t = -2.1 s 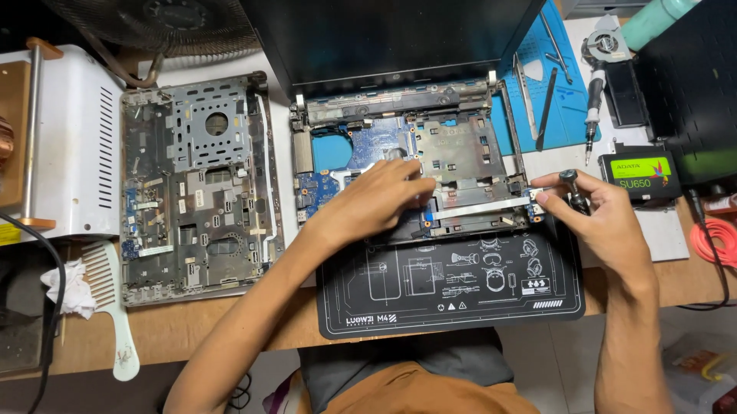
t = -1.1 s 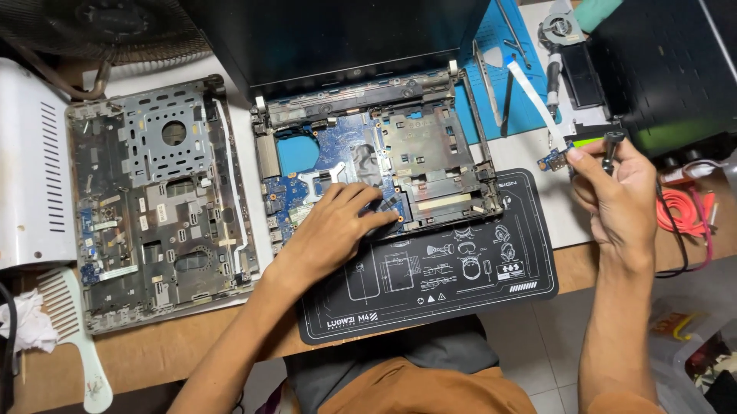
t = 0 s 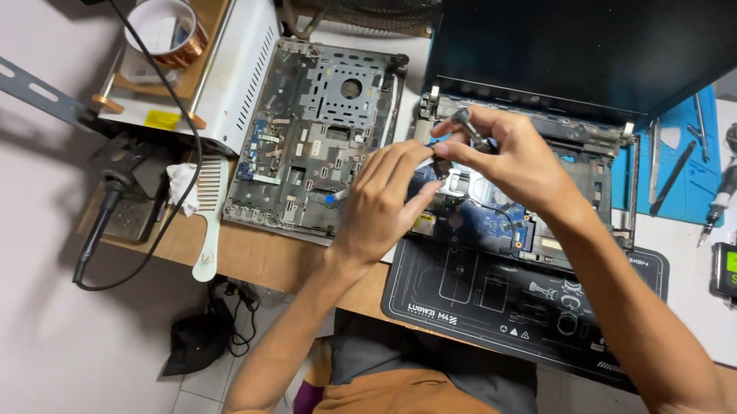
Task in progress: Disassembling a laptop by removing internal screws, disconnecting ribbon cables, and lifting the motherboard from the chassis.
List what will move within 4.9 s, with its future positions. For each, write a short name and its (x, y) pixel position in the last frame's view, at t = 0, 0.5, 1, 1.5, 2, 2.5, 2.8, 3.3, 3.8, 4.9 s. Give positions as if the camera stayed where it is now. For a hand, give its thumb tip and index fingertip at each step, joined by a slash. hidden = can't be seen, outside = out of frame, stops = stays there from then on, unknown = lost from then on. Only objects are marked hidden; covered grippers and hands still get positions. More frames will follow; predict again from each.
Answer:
small USB board with white ribbon cable: (424, 163) (338, 133) (267, 190) (295, 146) stops
metal precision screwdriver: (473, 131) (414, 125) (479, 156) (521, 182) (507, 192) (658, 212) outside (736, 236) (661, 181) (550, 126)
small Wi-Fi card with antenna wires: hidden hidden hidden (438, 200) (455, 199) (558, 189) (719, 189) (687, 209) hidden (677, 206)
left hand: (442, 181)/(434, 150) (354, 139)/(343, 122) (321, 133)/(309, 127) (438, 212)/(439, 189) (446, 209)/(452, 199) (510, 209)/(516, 164) (534, 225)/(542, 207) (516, 221)/(524, 208) (499, 194)/(500, 183) (471, 155)/(459, 148)
right hand: (435, 148)/(433, 129) (374, 136)/(378, 127) (453, 163)/(456, 160) (495, 193)/(501, 189) (494, 209)/(495, 201) (611, 215)/(607, 203) (710, 219)/(714, 216) (692, 215)/outside (636, 170)/(648, 217) (529, 140)/(538, 150)

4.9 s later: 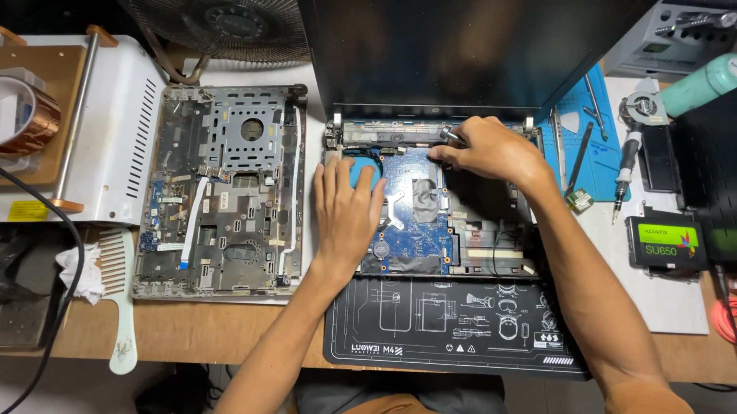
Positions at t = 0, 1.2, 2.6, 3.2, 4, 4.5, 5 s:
left hand: (382, 181)/(370, 175) (389, 181)/(368, 190) (434, 313)/(428, 284) (435, 313)/(428, 281) (433, 315)/(423, 289) (340, 160)/(344, 161) (333, 140)/(334, 143)
right hand: (434, 157)/(448, 163) (440, 158)/(451, 172) (441, 167)/(462, 181) (436, 166)/(472, 162) (439, 154)/(450, 159) (437, 152)/(442, 160) (438, 156)/(449, 166)

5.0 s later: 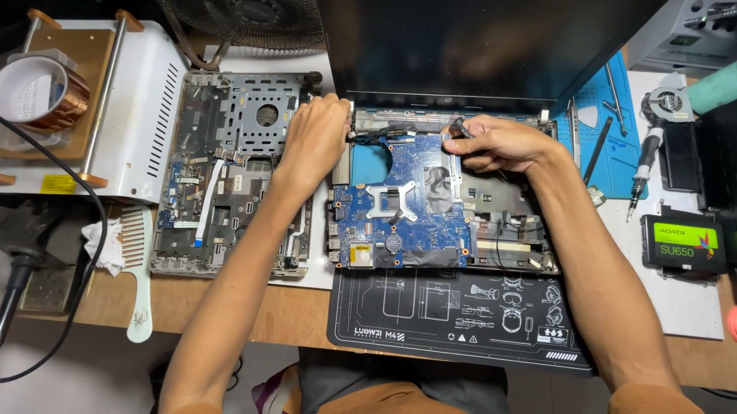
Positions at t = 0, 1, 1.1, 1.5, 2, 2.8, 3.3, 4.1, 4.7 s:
metal precision screwdriver: (462, 129) (461, 128) (462, 128) (462, 128) (461, 128) (463, 128) (465, 126) (473, 119) (472, 118)
left hand: (342, 128)/(342, 131) (334, 122)/(335, 127) (335, 116)/(339, 123) (335, 125)/(338, 128) (338, 134)/(341, 126) (337, 137)/(339, 124) (333, 146)/(327, 138) (339, 224)/(344, 201) (344, 216)/(351, 204)

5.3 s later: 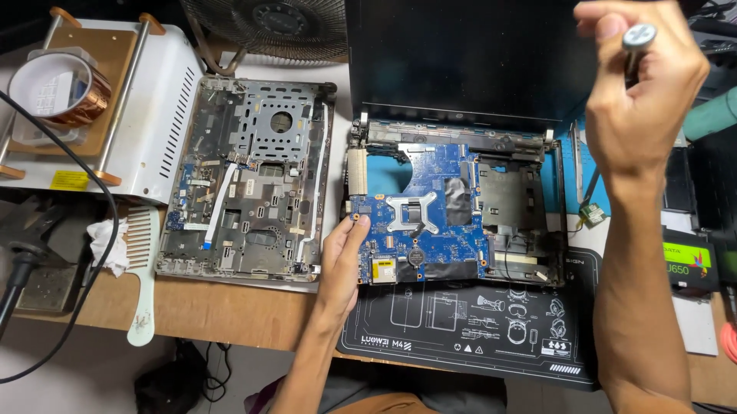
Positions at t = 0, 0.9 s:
metal precision screwdriver: (634, 55) (593, 125)
blue laptop motherboard: (420, 215) (398, 222)
opened laptop with black screen: (461, 106) (448, 119)
left hand: (366, 219)/(379, 218) (343, 230)/(359, 237)
right hand: (613, 9)/(578, 18) (592, 79)/(569, 54)

